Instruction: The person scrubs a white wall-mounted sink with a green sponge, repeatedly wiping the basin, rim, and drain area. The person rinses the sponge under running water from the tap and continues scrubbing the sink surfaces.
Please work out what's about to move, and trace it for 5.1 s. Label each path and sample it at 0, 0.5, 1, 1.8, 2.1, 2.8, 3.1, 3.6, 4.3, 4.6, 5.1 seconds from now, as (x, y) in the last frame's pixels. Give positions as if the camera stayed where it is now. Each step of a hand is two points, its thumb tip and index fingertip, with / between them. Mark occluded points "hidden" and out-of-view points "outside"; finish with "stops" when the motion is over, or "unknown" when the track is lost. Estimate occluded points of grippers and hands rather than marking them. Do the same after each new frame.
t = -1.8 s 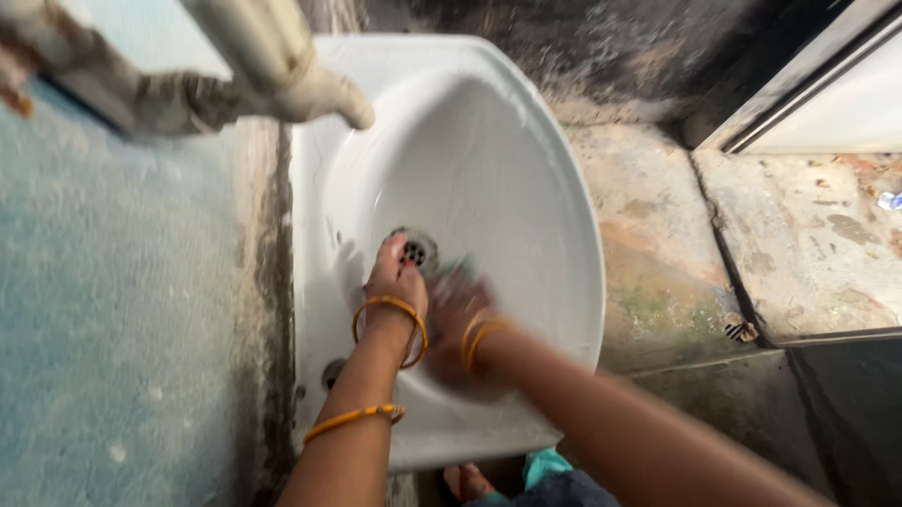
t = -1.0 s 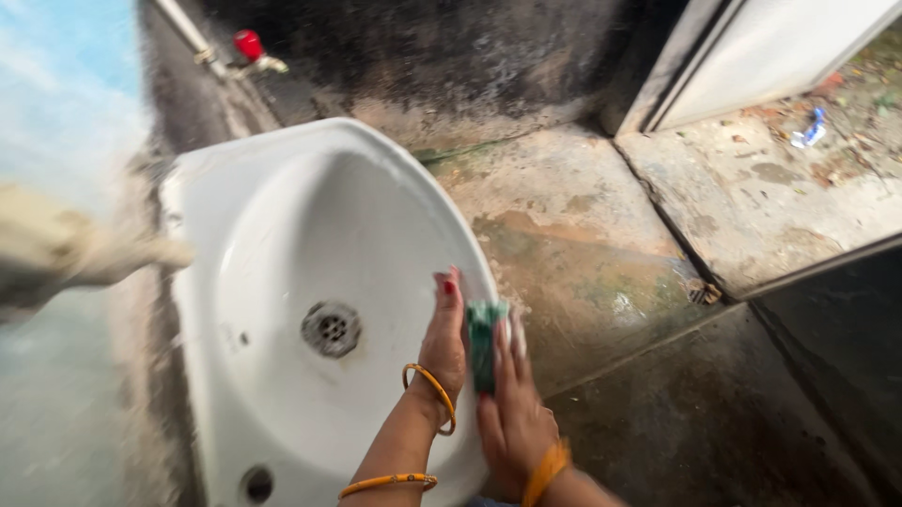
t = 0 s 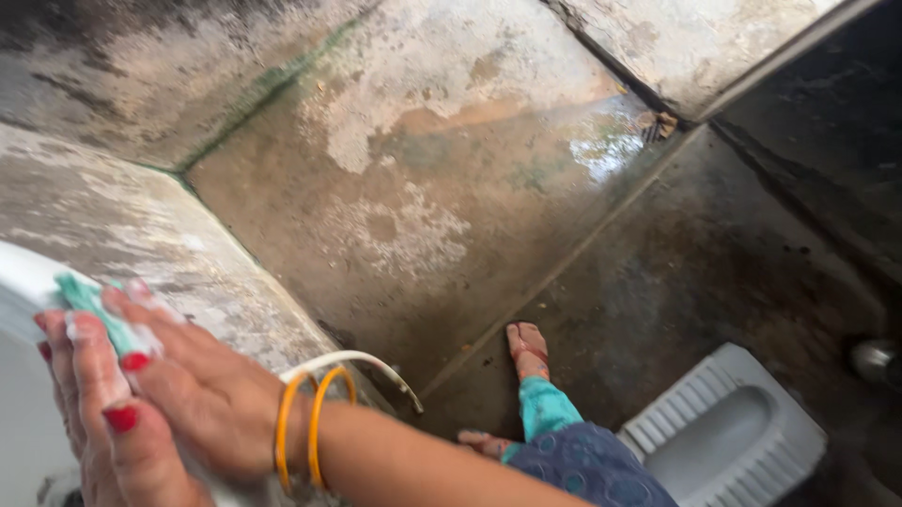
green sponge: (99, 313) (51, 318) (31, 286) (156, 300) hidden hidden hidden hidden outside outside outside
left hand: (119, 407)/(96, 329) (10, 353)/(10, 269) outside (42, 167)/(60, 158) (14, 185)/(73, 151) (186, 295)/(172, 249) (307, 384)/(279, 321) outside/(372, 422) outside outside outside
right hand: (153, 377)/(129, 320) (39, 343)/(16, 283) (59, 316)/(25, 273) (180, 337)/(147, 273) (125, 283)/(82, 262) (240, 332)/(213, 312) (342, 408)/(294, 378) (420, 498)/(348, 463) outside/(377, 496) outside outside

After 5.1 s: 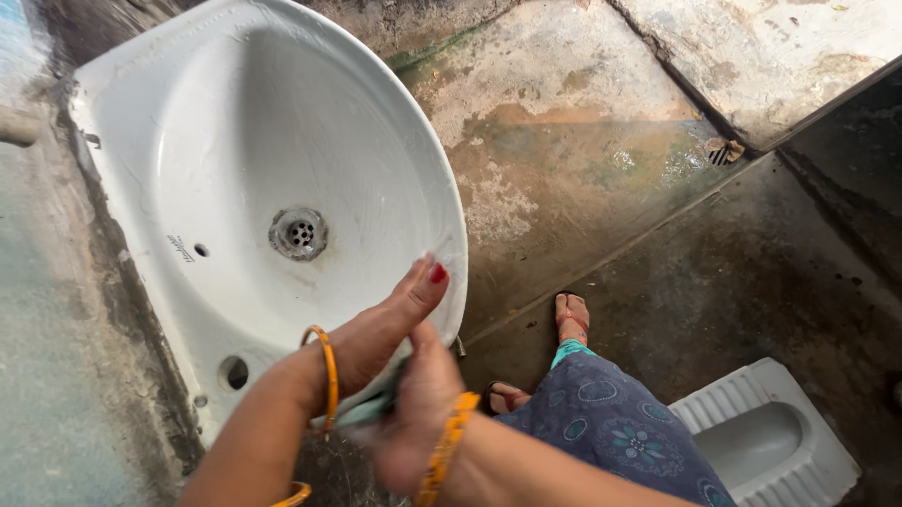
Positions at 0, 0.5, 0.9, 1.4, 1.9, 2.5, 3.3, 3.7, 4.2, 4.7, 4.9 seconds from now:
green sponge: (369, 408) (308, 447) (364, 413) (295, 454) (370, 396) (407, 376) (409, 397) (452, 361) hidden hidden hidden
left hand: (431, 259)/(443, 259) (342, 301)/(351, 344) (317, 291)/(323, 339) (307, 297)/(314, 349) (427, 240)/(418, 306) (444, 227)/(426, 293) (476, 234)/(404, 254) (508, 249)/(410, 247) (489, 217)/(415, 229) (477, 175)/(401, 191) (476, 181)/(401, 200)
right hand: (418, 315)/(356, 338) (348, 357)/(293, 370) (396, 337)/(329, 351) (308, 358)/(245, 375) (378, 323)/(338, 334) (446, 287)/(401, 294) (470, 307)/(379, 330) (493, 268)/(404, 287) (496, 231)/(422, 241) (483, 192)/(417, 217) (480, 181)/(414, 205)

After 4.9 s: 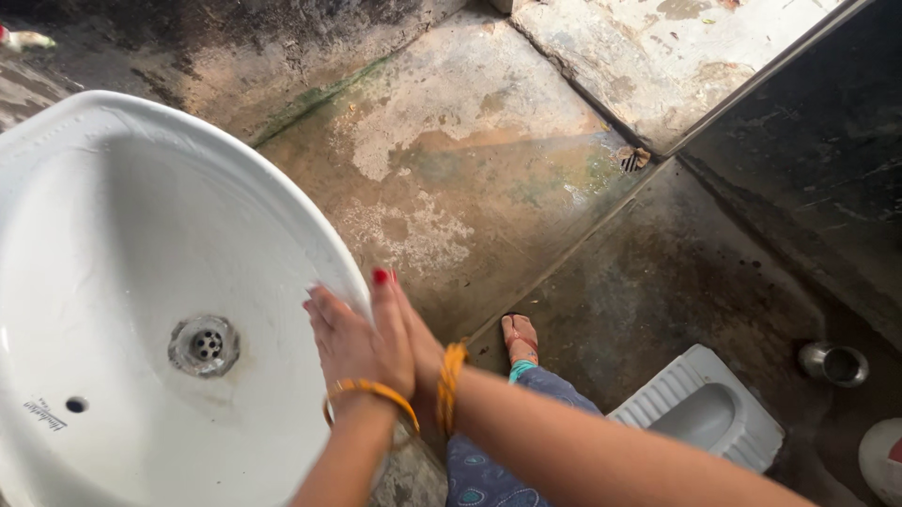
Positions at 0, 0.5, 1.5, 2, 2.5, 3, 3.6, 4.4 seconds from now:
green sponge: hidden (388, 320) (346, 230) (287, 169) (231, 112) (139, 84) (150, 70) hidden
left hand: (389, 276)/(311, 293) (340, 236)/(302, 266) (241, 111)/(254, 180) (182, 87)/(231, 139) (111, 48)/(208, 84) outside/(177, 99) outside/(184, 96) (26, 148)/(70, 155)
right hand: (395, 271)/(327, 297) (386, 249)/(372, 292) (314, 139)/(305, 199) (243, 86)/(217, 162) (200, 119)/(204, 129) (126, 103)/(166, 104) (154, 116)/(169, 78) (88, 147)/(108, 80)

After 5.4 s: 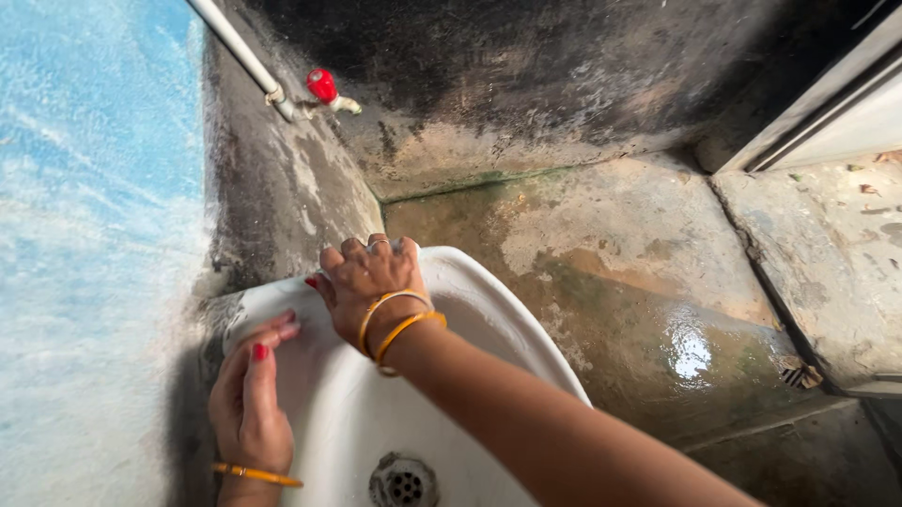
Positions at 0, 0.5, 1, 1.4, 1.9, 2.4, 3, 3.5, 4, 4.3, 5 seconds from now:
green sponge: hidden (342, 244) (286, 295) (271, 353) (336, 278) (283, 369) (307, 457) outside outside outside outside
left hand: (257, 349)/(288, 335) (271, 372)/(230, 324) (322, 422)/(265, 373) (331, 470)/(264, 421) (354, 490)/(286, 443) outside/(259, 471) outside outside outside outside outside
right hand: (314, 281)/(333, 269) (303, 331)/(293, 252) (291, 377)/(268, 309) (291, 436)/(254, 384) (321, 374)/(314, 296) (276, 469)/(255, 396) outside/(253, 489) outside outside outside outside

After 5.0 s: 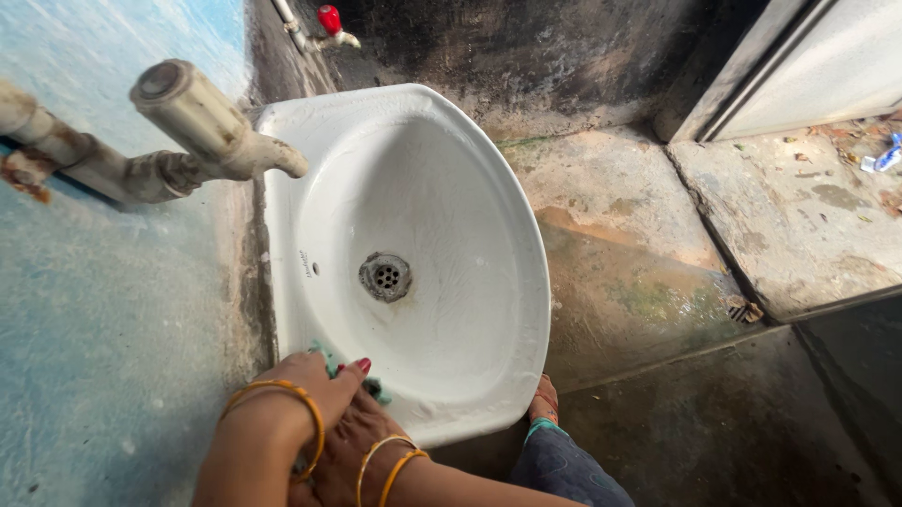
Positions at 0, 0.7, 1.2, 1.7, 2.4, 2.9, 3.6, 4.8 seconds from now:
green sponge: (345, 373) (355, 389) (355, 422) (334, 426) (368, 358) (387, 369) (317, 257) (351, 245)
left hand: (363, 360)/(316, 372) (318, 355)/(314, 358) (307, 349)/(299, 339) (322, 350)/(322, 335) (330, 353)/(334, 338) (341, 293)/(331, 271) (297, 246)/(293, 232) (366, 208)/(326, 168)
right hand: (288, 488)/(279, 406) (345, 502)/(312, 431) (377, 488)/(330, 479) (372, 479)/(346, 475) (374, 390)/(387, 344) (385, 390)/(401, 398) (307, 290)/(313, 258) (345, 267)/(345, 244)

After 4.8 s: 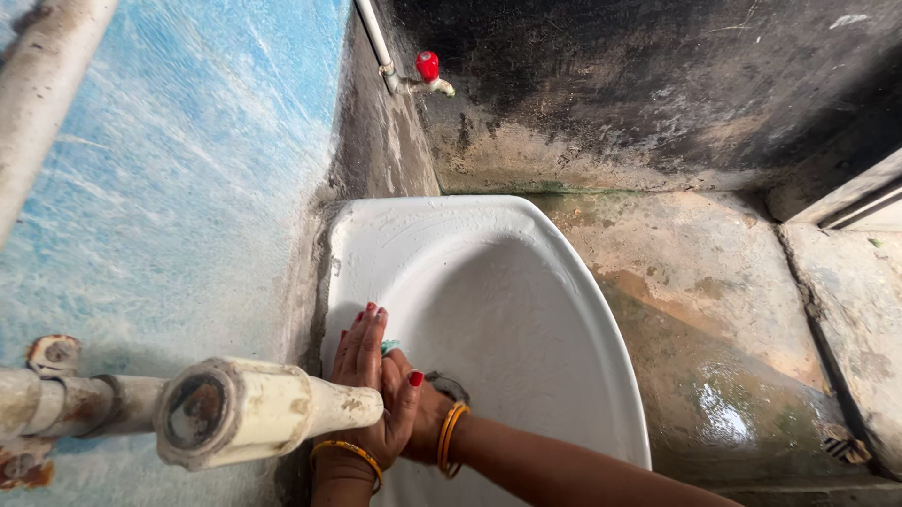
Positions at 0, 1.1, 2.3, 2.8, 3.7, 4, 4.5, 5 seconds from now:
green sponge: (389, 346) (400, 332) (499, 389) (493, 305) (455, 280) (527, 394) (505, 274) (462, 219)
left hand: (417, 377)/(376, 314) (419, 378)/(379, 321) outside/(439, 491) outside/(444, 482) outside/(443, 465) (496, 459)/(464, 382) (531, 361)/(508, 296) (456, 304)/(459, 248)
right hand: (378, 376)/(382, 343) (390, 363)/(402, 350) (539, 469)/(497, 416) (530, 354)/(496, 321) (488, 323)/(453, 283) (542, 460)/(567, 434) (518, 307)/(497, 272) (475, 303)/(474, 231)

